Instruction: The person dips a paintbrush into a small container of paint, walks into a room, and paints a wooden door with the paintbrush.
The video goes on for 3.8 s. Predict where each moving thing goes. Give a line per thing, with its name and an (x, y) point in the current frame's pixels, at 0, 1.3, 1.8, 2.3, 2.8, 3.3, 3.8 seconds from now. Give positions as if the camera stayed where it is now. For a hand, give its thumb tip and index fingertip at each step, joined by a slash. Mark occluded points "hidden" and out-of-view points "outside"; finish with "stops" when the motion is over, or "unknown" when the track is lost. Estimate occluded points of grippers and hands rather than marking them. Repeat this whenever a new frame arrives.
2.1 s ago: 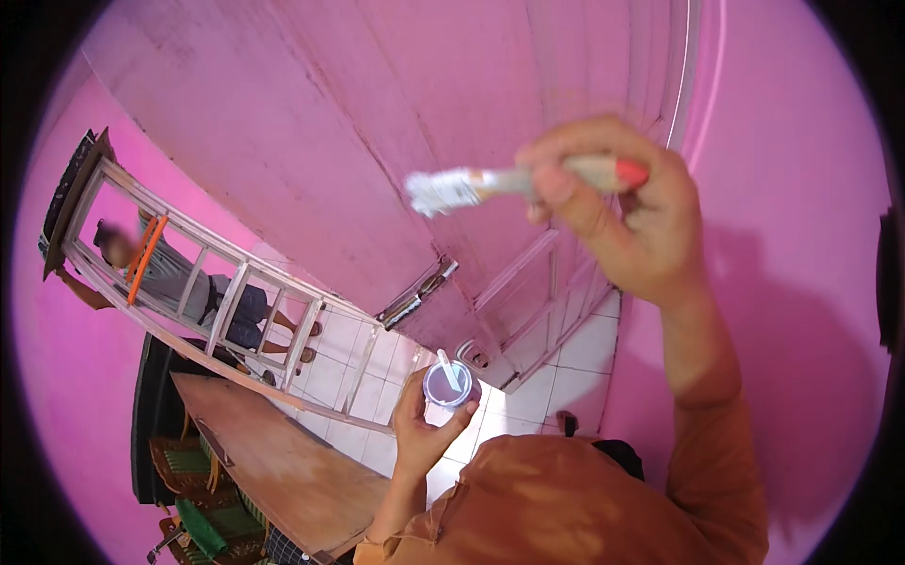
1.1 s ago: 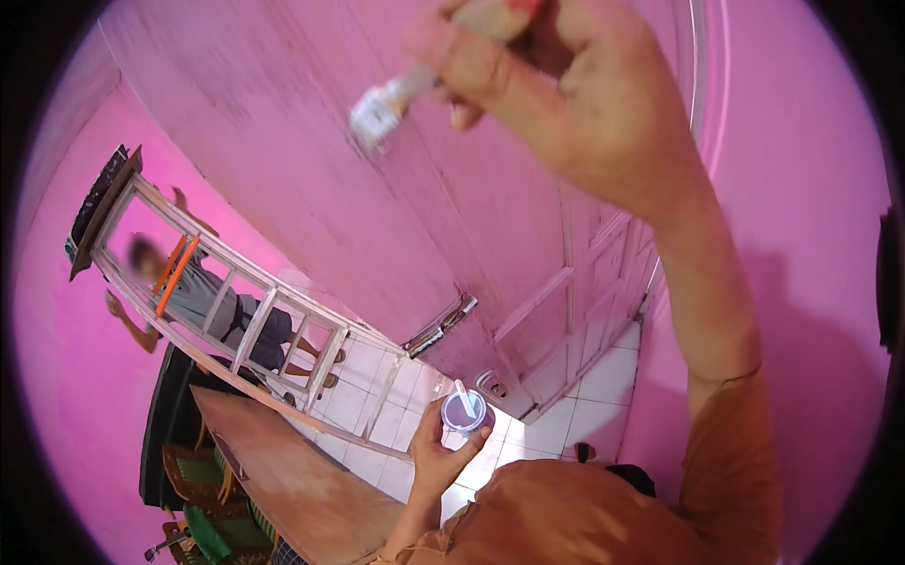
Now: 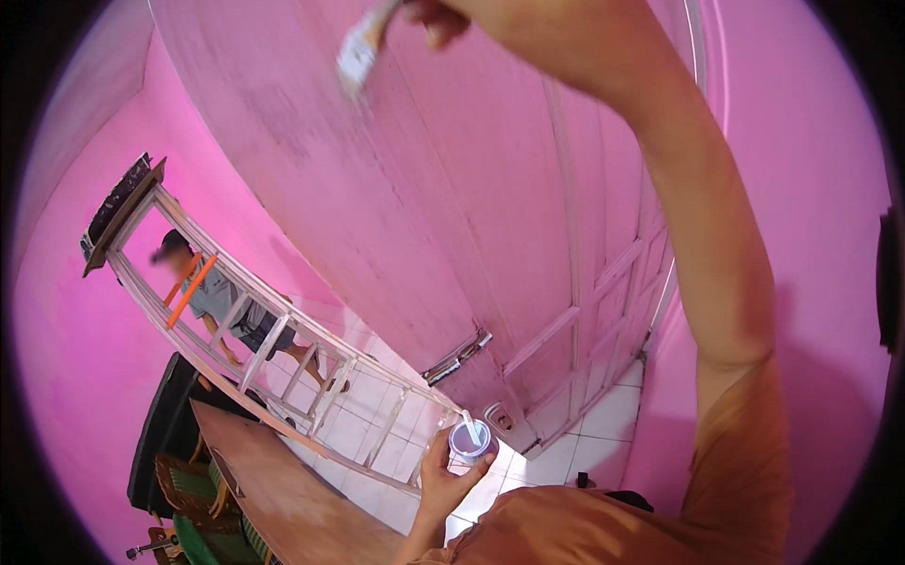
paintbrush with red-tipped wooden handle: (373, 28) (526, 279) (517, 298) (540, 322) (543, 305) (535, 312) (462, 345)
small paint can with stir stick: (472, 441) (470, 448) (468, 450) (466, 451) (469, 448) (469, 456) (463, 458)
right hand: outside (527, 253)/(532, 268) (521, 265)/(526, 278) (555, 326)/(551, 315) (565, 314)/(556, 303) (562, 316)/(555, 303) (475, 347)/(478, 334)

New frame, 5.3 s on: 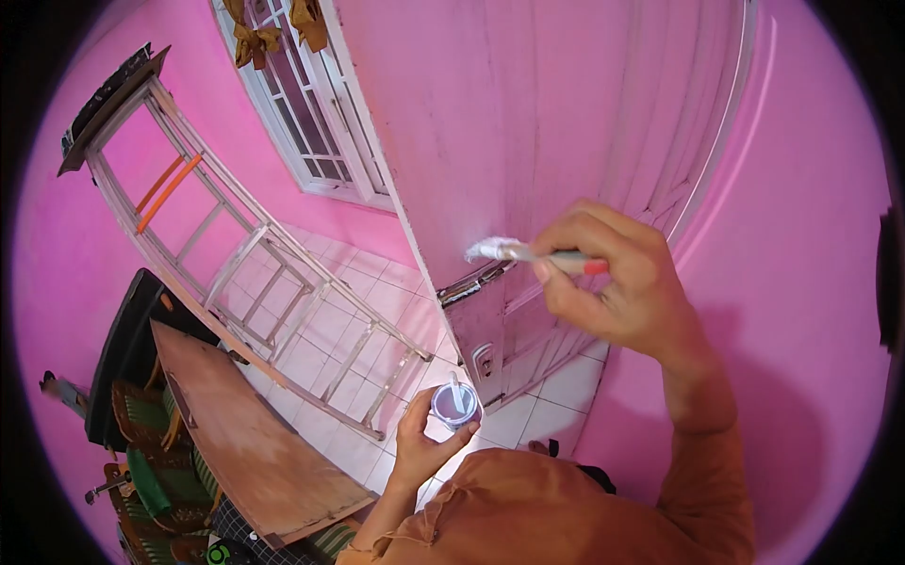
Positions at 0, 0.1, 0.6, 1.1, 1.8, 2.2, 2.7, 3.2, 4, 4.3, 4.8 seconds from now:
paintbrush with red-tipped wooden handle: (532, 254) (548, 218) (592, 198) (584, 149) (632, 73) (603, 228) (548, 273) (552, 270) (528, 355) (510, 356) (542, 340)
small paint can with stir stick: (454, 404) (455, 404) (458, 403) (460, 403) (460, 400) (458, 398) (455, 397) (460, 400) (486, 375) stops
left hand: (477, 426)/(454, 395) (478, 426)/(455, 394) (481, 424)/(458, 393) (481, 425)/(458, 393) (478, 424)/(454, 384) (477, 422)/(454, 382) (476, 417)/(453, 385) (478, 420)/(455, 382) (502, 396)/(483, 359) (505, 395)/(486, 355) (509, 393)/(489, 356)
right hand: (548, 268)/(549, 251) (559, 239)/(565, 223) (613, 215)/(620, 202) (591, 152)/(601, 147) (644, 78)/(625, 60) (608, 214)/(616, 220) (530, 262)/(557, 273) (535, 260)/(558, 277) (530, 360)/(536, 342) (512, 359)/(515, 351) (563, 314)/(558, 319)

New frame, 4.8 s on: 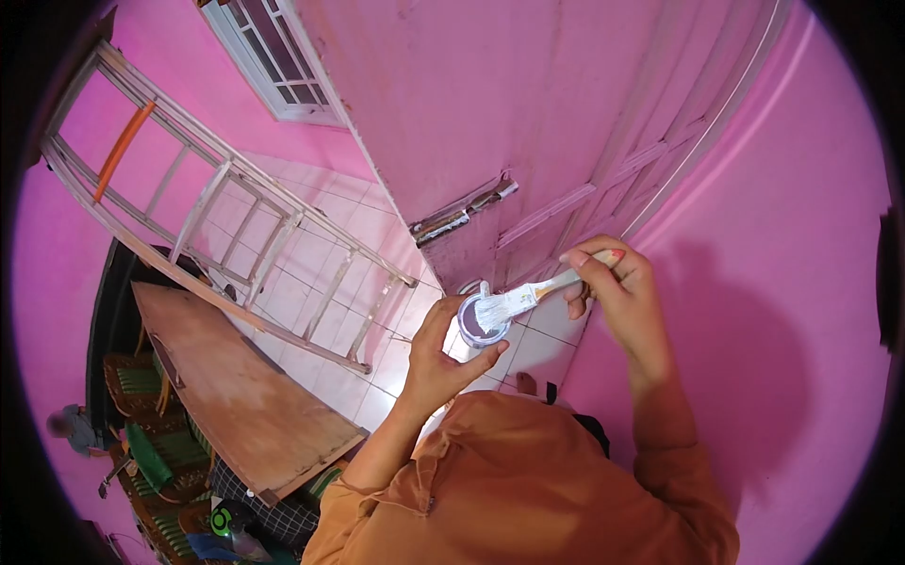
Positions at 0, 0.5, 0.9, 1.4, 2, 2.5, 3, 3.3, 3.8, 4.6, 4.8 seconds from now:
paintbrush with red-tipped wooden handle: (546, 287) (570, 269) (577, 236) (564, 231) (593, 195) (678, 64) (564, 263) (554, 257) (577, 229) (575, 242) (567, 232)
small paint can with stir stick: (482, 322) (490, 314) (471, 320) (460, 332) (462, 340) stops
left hand: (502, 346)/(479, 300) (510, 341)/(487, 298) (497, 346)/(470, 304) (480, 356)/(455, 314) (482, 363)/(457, 321) (487, 364)/(462, 328) (486, 365)/(463, 328) (487, 369)/(465, 333) stops
right hand: (574, 256)/(566, 262) (617, 247)/(600, 254) (583, 223)/(581, 223) (553, 216)/(573, 232) (586, 159)/(604, 189) (674, 64)/(687, 62) (557, 265)/(573, 263) (547, 247)/(564, 258) (566, 220)/(583, 233) (567, 239)/(581, 233) (560, 237)/(569, 225)

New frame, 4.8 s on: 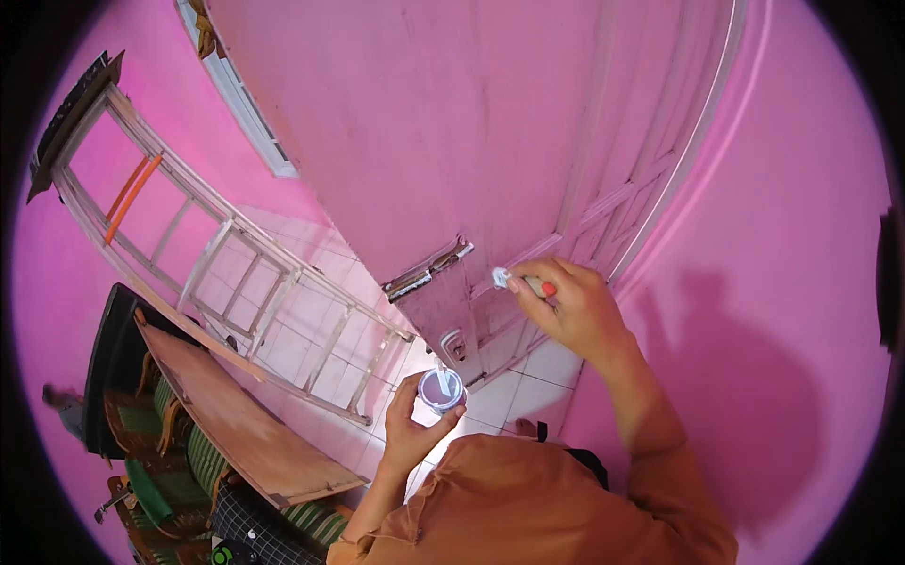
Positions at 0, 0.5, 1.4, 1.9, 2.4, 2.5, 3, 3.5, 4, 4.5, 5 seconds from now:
paintbrush with red-tipped wooden handle: (520, 282) (571, 204) (545, 259) (583, 90) (551, 190) (546, 242) (552, 225) (535, 292) (556, 288) (498, 399) (480, 398)
small paint can with stir stick: (443, 390) (441, 388) (442, 386) (447, 390) (455, 410) (455, 414) (460, 423) (458, 423) (459, 407) (465, 389) (465, 397)
left hand: (462, 409)/(438, 379) (464, 408)/(438, 377) (464, 407)/(441, 376) (466, 412)/(443, 376) (477, 431)/(454, 399) (476, 434)/(453, 402) (479, 444)/(458, 412) (478, 443)/(457, 412) (479, 427)/(455, 395) (483, 409)/(459, 374) (483, 415)/(459, 380)
right hand: (514, 288)/(522, 276) (580, 235)/(575, 202) (553, 297)/(549, 266) (586, 110)/(581, 85) (552, 244)/(552, 212) (547, 281)/(547, 254) (557, 256)/(549, 230) (536, 320)/(533, 301) (561, 305)/(561, 284) (503, 397)/(509, 387) (473, 400)/(482, 390)

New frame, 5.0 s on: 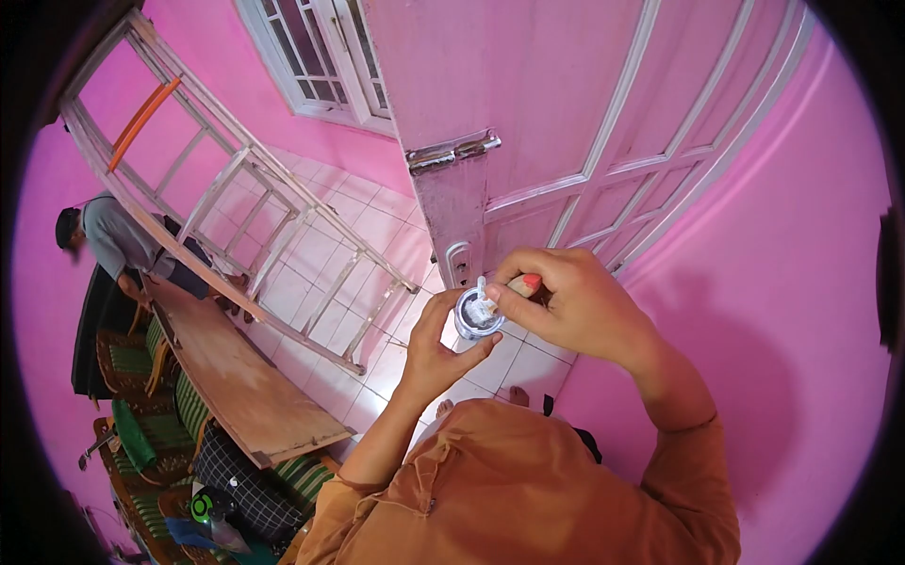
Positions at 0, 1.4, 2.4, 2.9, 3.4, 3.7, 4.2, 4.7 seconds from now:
paintbrush with red-tipped wooden handle: (502, 295) (560, 258) (550, 159) (535, 194) (534, 199) (522, 226) (516, 210) (439, 229)
small paint can with stir stick: (478, 314) (505, 270) (447, 306) (443, 315) (445, 323) (445, 326) (441, 329) (427, 338)
left hand: (496, 338)/(473, 293) (525, 293)/(501, 257) (471, 328)/(444, 295) (466, 335)/(441, 302) (468, 344)/(441, 310) (469, 347)/(442, 313) (466, 350)/(438, 315) (453, 357)/(426, 323)
right hand: (494, 296)/(505, 287) (600, 244)/(578, 250) (574, 149)/(561, 156) (536, 201)/(541, 186) (529, 216)/(536, 199) (519, 248)/(525, 231) (509, 243)/(511, 214) (444, 280)/(423, 248)

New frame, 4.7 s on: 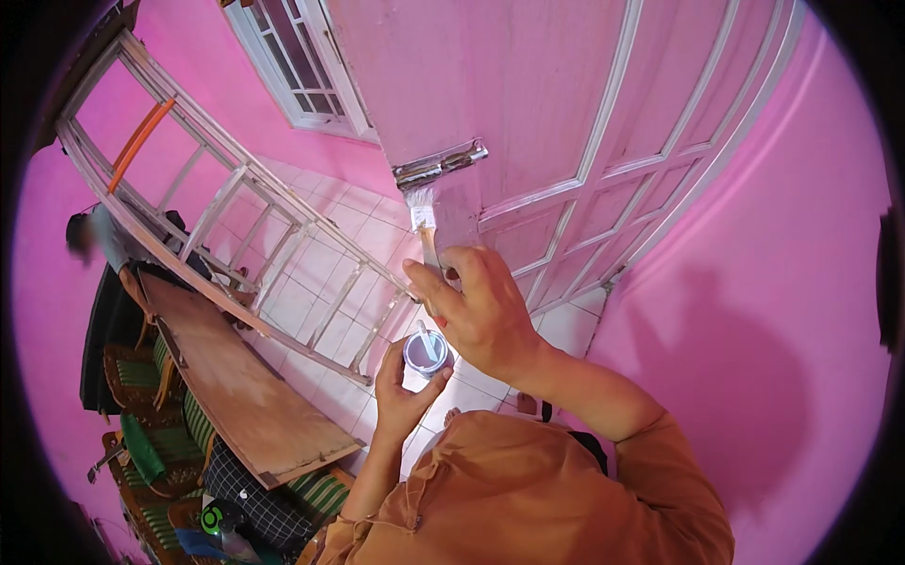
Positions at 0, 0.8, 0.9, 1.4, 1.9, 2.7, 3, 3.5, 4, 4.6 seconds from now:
paintbrush with red-tipped wooden handle: (428, 246) (465, 236) (430, 246) (449, 256) (445, 252) (451, 259) (457, 222) (474, 219) (483, 232) (489, 243)
left hand: (451, 371)/(424, 337) (447, 370)/(423, 337) (445, 370)/(421, 337) (435, 377)/(409, 343) (432, 381)/(407, 351) (436, 378)/(410, 345) (435, 376)/(410, 348) (438, 376)/(411, 343) (441, 375)/(415, 342) (446, 378)/(421, 350)
right hand: (437, 296)/(412, 266) (458, 270)/(452, 247) (435, 286)/(417, 266) (459, 284)/(442, 251) (456, 275)/(439, 247) (459, 286)/(450, 259) (461, 247)/(454, 219) (477, 245)/(470, 216) (489, 258)/(481, 232) (496, 263)/(486, 243)

